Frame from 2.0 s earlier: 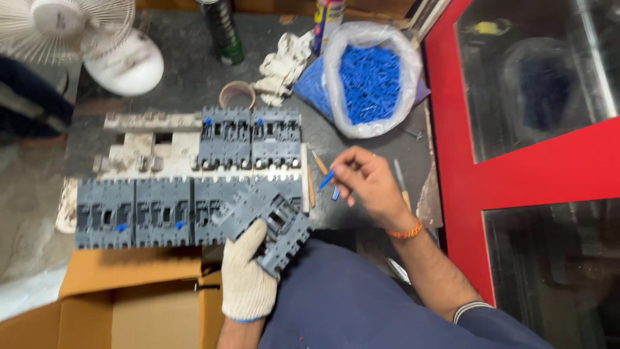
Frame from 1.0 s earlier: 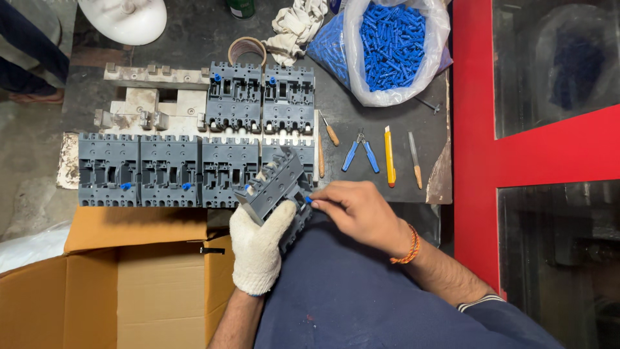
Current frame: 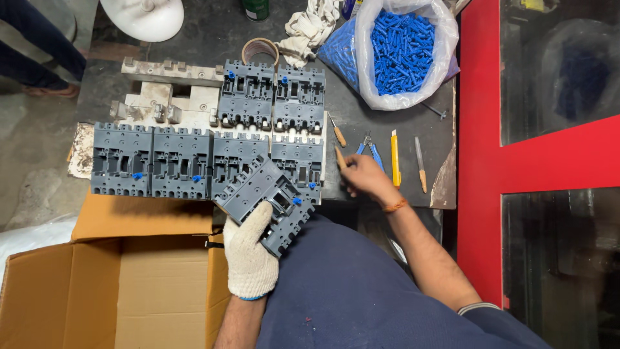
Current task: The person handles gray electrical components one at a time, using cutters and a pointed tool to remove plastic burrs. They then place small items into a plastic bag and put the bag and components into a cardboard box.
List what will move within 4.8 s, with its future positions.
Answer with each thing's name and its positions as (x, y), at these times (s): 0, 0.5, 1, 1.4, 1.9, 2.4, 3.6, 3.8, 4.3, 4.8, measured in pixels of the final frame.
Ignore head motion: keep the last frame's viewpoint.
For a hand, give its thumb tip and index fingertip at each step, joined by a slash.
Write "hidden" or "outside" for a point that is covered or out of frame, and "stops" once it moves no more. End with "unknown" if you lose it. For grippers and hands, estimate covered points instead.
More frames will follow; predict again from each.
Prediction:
gray plastic breaker housing: (265, 205) (255, 196) (258, 201) (274, 200) (266, 204) (254, 191) (245, 111) (205, 70) (215, 80) (204, 88)
small blue plastic pin: (297, 201) (291, 194) (291, 196) (293, 202) (288, 199) (286, 188) hidden hidden hidden hidden
wooden-handled pointed tool: (340, 158) (320, 195) (316, 204) (314, 205) (326, 214) (331, 171) (335, 149) stops
left hand: (266, 206)/(260, 181) (260, 205)/(253, 177) (260, 207)/(250, 178) (285, 219)/(266, 180) (284, 219)/(269, 183) (239, 203)/(238, 175) (246, 99)/(233, 73) (200, 45)/(186, 32) (216, 52)/(210, 32) (245, 41)/(233, 9)
right hand: (343, 172)/(343, 167) (339, 200)/(331, 197) (326, 210)/(321, 201) (325, 218)/(324, 205) (336, 207)/(323, 224) (332, 170)/(335, 152) (363, 155)/(355, 156) (358, 162)/(361, 163) (351, 163)/(358, 164) (349, 165)/(356, 168)

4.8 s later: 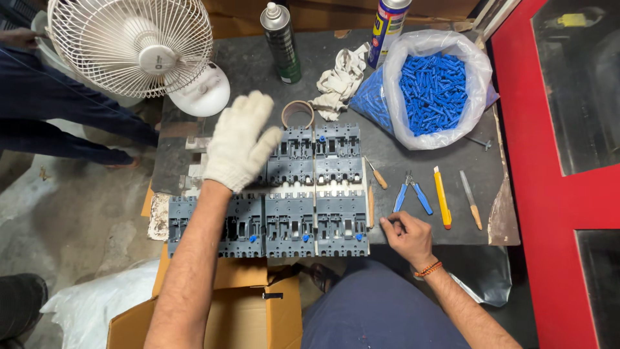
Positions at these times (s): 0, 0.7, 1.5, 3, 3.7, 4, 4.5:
gray plastic breaker housing: (180, 223) (194, 226) (312, 229) (309, 213) stops
left hand: (275, 136)/(264, 111) (176, 188)/(157, 198) (293, 188)/(267, 183) (291, 307)/(299, 309) outside outside outside

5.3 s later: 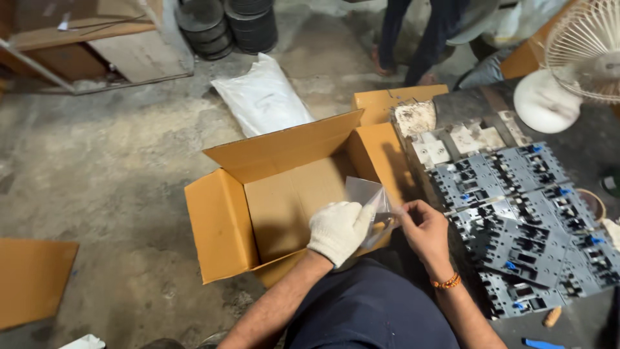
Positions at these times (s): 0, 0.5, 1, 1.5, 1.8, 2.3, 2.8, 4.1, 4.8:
gray plastic breaker housing: (524, 251) (524, 251) (502, 234) (463, 245) (384, 231) (402, 221) (402, 208) (325, 164) (331, 168)
small clear plastic bag: (371, 207) (364, 215) (360, 217) (363, 218) (360, 223) (378, 194) (403, 200) (324, 161) (329, 167)
left hand: (372, 211)/(360, 221) (351, 203)/(354, 196) (346, 199)/(346, 193) (349, 199)/(350, 194) (356, 199)/(355, 198) (393, 213)/(384, 217) (417, 237)/(410, 237) (322, 166)/(315, 183) (409, 217)/(405, 217)
right hand: (394, 209)/(395, 211) (382, 229)/(384, 221) (518, 226)/(549, 209) (485, 240)/(497, 219) (403, 249)/(410, 220) (407, 239)/(419, 208) (420, 234)/(430, 208) (410, 283)/(411, 274) (419, 280)/(424, 265)

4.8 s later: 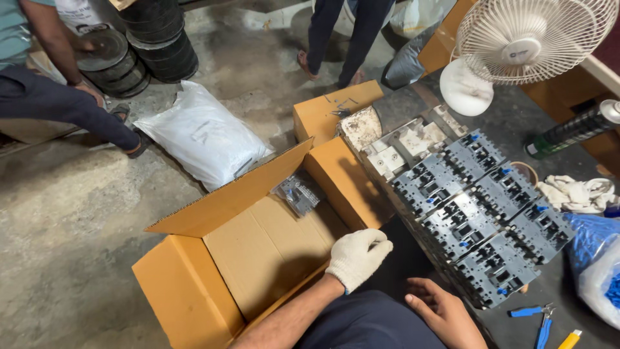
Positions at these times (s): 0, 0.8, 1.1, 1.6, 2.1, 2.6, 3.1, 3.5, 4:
left hand: (389, 244)/(385, 243) (405, 260)/(410, 256) (403, 266)/(402, 257) (417, 286)/(409, 286) (415, 296)/(411, 280) (395, 287)/(388, 289) (407, 291)/(401, 287) (413, 293)/(406, 289) (438, 286)/(423, 288)
right hand: (409, 300)/(410, 283) (420, 305)/(416, 282) (414, 306)/(408, 282) (418, 296)/(416, 281) (423, 259)/(417, 247) (413, 292)/(408, 274) (408, 315)/(402, 297) (407, 320)/(402, 301) (422, 322)/(416, 302)

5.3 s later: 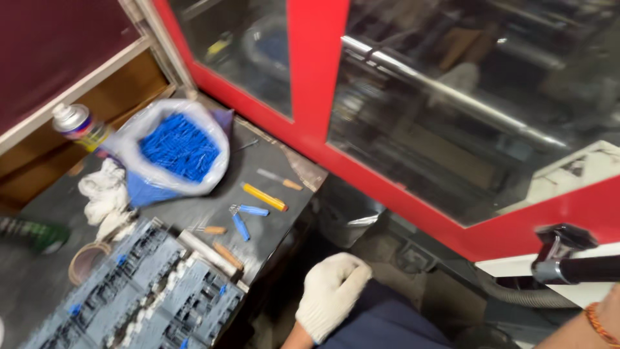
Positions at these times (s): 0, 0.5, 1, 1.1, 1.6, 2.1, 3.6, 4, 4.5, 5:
red sliding machine door with windows: (387, 107) (420, 43) outside outside outside outside (375, 137) (429, 162) (449, 162) (374, 146)
gray plastic breaker housing: hidden hidden hidden hidden hidden outside (326, 297) (348, 285) (354, 285) (285, 298)
left hand: (366, 271)/(362, 278) (424, 211)/(425, 177) (394, 135)/(388, 118) (387, 120)/(379, 107) (395, 123)/(386, 103) (382, 129)/(363, 102) (354, 309)/(309, 283) (375, 302)/(310, 271) (375, 305)/(312, 267) (314, 315)/(278, 278)
right hand: outside outside outside/(519, 4) outside outside outside (431, 199)/(420, 213) (553, 265)/(531, 287) (616, 320)/(554, 300) (382, 287)/(372, 283)

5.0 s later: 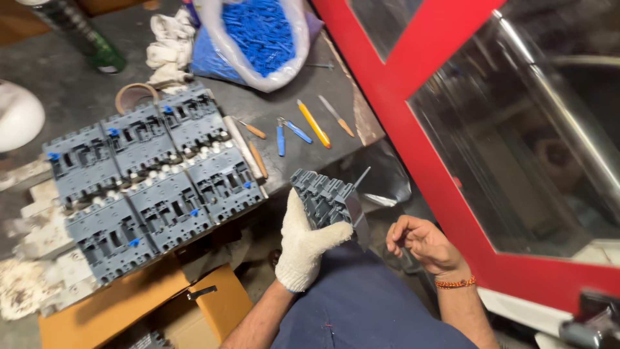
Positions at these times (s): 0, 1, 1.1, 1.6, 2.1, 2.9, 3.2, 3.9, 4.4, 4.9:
gray plastic breaker housing: (326, 201) (315, 154) (311, 148) (295, 177) (291, 183) (307, 171) (318, 125) (323, 111) (327, 112) (318, 129)
blue-handled cutters: (288, 134) (288, 134) (288, 134) (288, 134) (288, 134) (333, 162) (341, 184) (324, 168) (338, 169) (348, 181)
left hand: (352, 229)/(324, 181) (336, 158)/(282, 110) (329, 170)/(278, 111) (270, 168)/(275, 152) (262, 179)/(269, 164) (289, 154)/(294, 149) (337, 121)/(315, 127) (339, 109)/(315, 113) (335, 112)/(329, 97) (331, 119)/(325, 95)
right hand: (411, 246)/(399, 238) (346, 143)/(327, 156) (338, 143)/(316, 154) (320, 118)/(325, 111) (305, 123)/(312, 115) (332, 147)/(326, 148) (340, 188)/(340, 168) (334, 171)/(336, 138) (342, 174)/(348, 139) (344, 187)/(353, 159)

